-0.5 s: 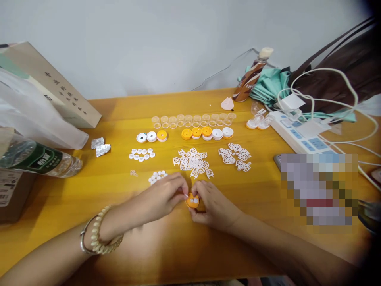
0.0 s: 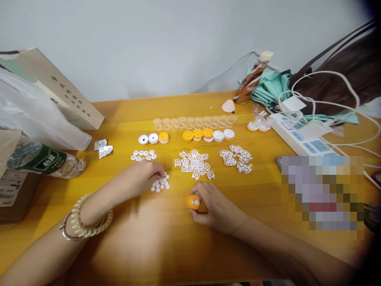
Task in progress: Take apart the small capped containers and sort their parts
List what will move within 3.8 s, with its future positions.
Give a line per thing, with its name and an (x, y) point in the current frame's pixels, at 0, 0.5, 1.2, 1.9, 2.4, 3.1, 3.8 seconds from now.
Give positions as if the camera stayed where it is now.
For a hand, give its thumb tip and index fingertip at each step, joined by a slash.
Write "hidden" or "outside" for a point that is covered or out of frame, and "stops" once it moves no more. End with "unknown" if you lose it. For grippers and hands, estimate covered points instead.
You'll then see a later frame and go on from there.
left hand: (159, 174)/(162, 178) (165, 171)/(168, 175) (192, 202)/(190, 203) (196, 202)/(193, 201) (178, 180)/(176, 182) (164, 174)/(161, 177) (190, 200)/(186, 200)

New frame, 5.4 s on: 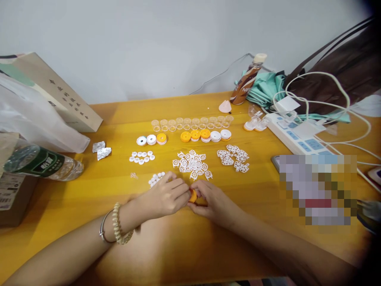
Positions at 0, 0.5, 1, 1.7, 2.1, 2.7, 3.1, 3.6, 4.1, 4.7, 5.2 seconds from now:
orange round base with center hole: (193, 195) (192, 194) (191, 195) (191, 194) (189, 193) (188, 193) (186, 192) (187, 199) (168, 171) (135, 141) (135, 141)
tiny clear pin: hidden hidden (186, 194) (188, 191) (184, 180) (135, 175) hidden hidden hidden hidden hidden
left hand: (187, 196)/(184, 196) (189, 194)/(188, 195) (186, 196)/(187, 196) (187, 192)/(187, 192) (184, 179)/(183, 181) (136, 171)/(133, 172) (134, 177)/(133, 178) (162, 215)/(177, 208) (157, 181)/(166, 178) (130, 143)/(135, 144) (150, 157)/(156, 154)
right hand: (193, 202)/(192, 195) (191, 200)/(191, 194) (192, 200)/(193, 198) (192, 200)/(191, 195) (192, 200)/(189, 194) (191, 198)/(188, 192) (190, 197)/(186, 191) (190, 205)/(189, 194) (195, 204)/(189, 185) (199, 195)/(191, 183) (207, 184)/(201, 175)

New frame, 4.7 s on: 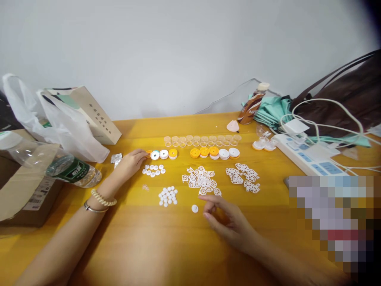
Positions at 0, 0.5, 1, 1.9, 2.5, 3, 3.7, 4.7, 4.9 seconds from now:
small white ring disc: (195, 208) (195, 208) (195, 208) (195, 208) (172, 180) (157, 161) hidden hidden hidden
white lid with center hole: (155, 154) (155, 159) (156, 164) (154, 152) stops
clear plastic cap: hidden hidden hidden hidden (270, 141) (264, 159) (212, 190) (201, 214) (192, 196)
white round lid: hidden hidden hidden hidden (259, 144) (253, 162) (203, 195) (194, 224) (190, 211)
orange round base with tablets: hidden hidden hidden hidden hidden (250, 165) (201, 199) (191, 230) (188, 218)
left hand: (144, 156)/(148, 157) (162, 171)/(167, 168) (152, 160)/(151, 163) (176, 175)/(178, 174) (190, 213)/(201, 212) (158, 162)/(160, 164) (177, 183)/(180, 172) (206, 229)/(201, 230) (201, 219)/(199, 218)
right hand: (208, 213)/(201, 199) (215, 201)/(210, 192) (214, 202)/(209, 194) (228, 183)/(225, 175) (264, 145)/(268, 136) (255, 160)/(258, 151) (201, 194)/(208, 189) (194, 218)/(200, 209) (197, 217)/(200, 195)

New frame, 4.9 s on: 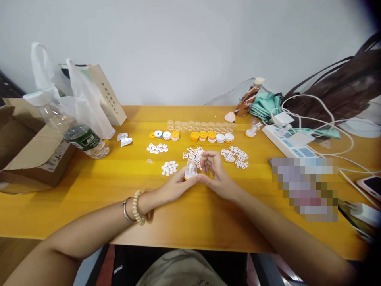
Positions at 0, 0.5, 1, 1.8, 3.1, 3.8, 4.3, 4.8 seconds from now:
clear plastic cap: (192, 162) (195, 171) (194, 168) hidden (185, 169) (160, 124) (164, 125) (164, 125)
white round lid: (190, 173) (192, 178) (191, 176) (190, 181) (190, 177) (191, 173) (191, 173) (187, 182)
white lattice piece: hidden hidden hidden hidden hidden (190, 168) (190, 169) (183, 175)
left hand: (199, 178)/(197, 180) (201, 183)/(199, 181) (199, 181)/(198, 173) (192, 173)/(196, 159) (192, 174)/(191, 168) (163, 127)/(163, 118) (171, 132)/(175, 129) (181, 168)/(183, 168)
right hand: (196, 175)/(200, 160) (194, 178)/(198, 162) (189, 179)/(195, 160) (189, 177)/(186, 175) (185, 185)/(191, 173) (186, 181)/(191, 170) (187, 179)/(189, 170) (182, 191)/(183, 180)

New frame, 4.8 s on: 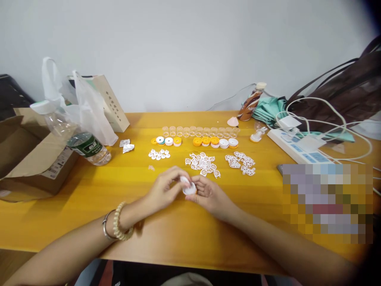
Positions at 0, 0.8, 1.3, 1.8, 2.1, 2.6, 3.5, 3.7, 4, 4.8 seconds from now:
white round lid: (190, 190) (192, 203) stops
white lattice piece: (186, 183) (187, 176) (192, 182) (193, 184) (191, 185) (193, 178) (190, 183) (190, 182) (190, 183) (185, 174)
white lattice piece: hidden hidden hidden hidden hidden hidden hidden (195, 182) (195, 179) (206, 159)
left hand: (184, 175)/(186, 175) (189, 180)/(184, 175) (188, 181)/(188, 179) (190, 183)/(187, 184) (192, 183)/(187, 183) (189, 178)/(188, 176) (193, 187)/(195, 180) (192, 187)/(194, 179) (192, 188)/(193, 180) (184, 179)/(192, 166)
right hand: (185, 200)/(186, 188) (195, 188)/(193, 180) (195, 187)/(191, 182) (196, 188)/(191, 186) (194, 185)/(191, 186) (193, 183)/(191, 177) (194, 179)/(193, 182) (194, 180)/(194, 180) (192, 181)/(194, 180) (208, 158)/(208, 158)

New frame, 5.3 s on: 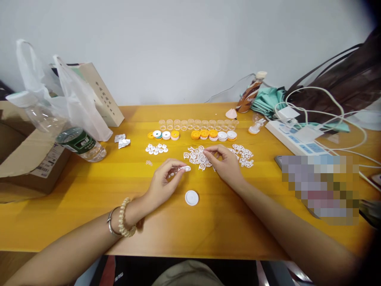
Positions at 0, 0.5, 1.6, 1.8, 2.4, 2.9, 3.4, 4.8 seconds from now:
white round lid: (192, 198) (192, 198) (192, 198) (192, 198) (192, 198) (192, 198) (192, 198) (205, 170)
white lattice piece: (186, 168) (188, 171) (192, 174) (187, 173) (188, 172) (219, 161) (244, 152) hidden
white lattice piece: hidden (192, 174) (202, 162) (203, 159) (196, 151) hidden hidden hidden
left hand: (184, 170)/(186, 168) (186, 173)/(187, 170) (188, 172)/(188, 174) (185, 170)/(185, 171) (185, 169)/(184, 168) (186, 174)/(187, 167) (196, 211)/(198, 185) (196, 206)/(195, 192)
right hand: (203, 153)/(202, 153) (194, 173)/(190, 175) (196, 172)/(194, 174) (205, 160)/(202, 162) (198, 154)/(194, 152) (215, 154)/(212, 155) (239, 153)/(246, 152) (209, 175)/(207, 167)

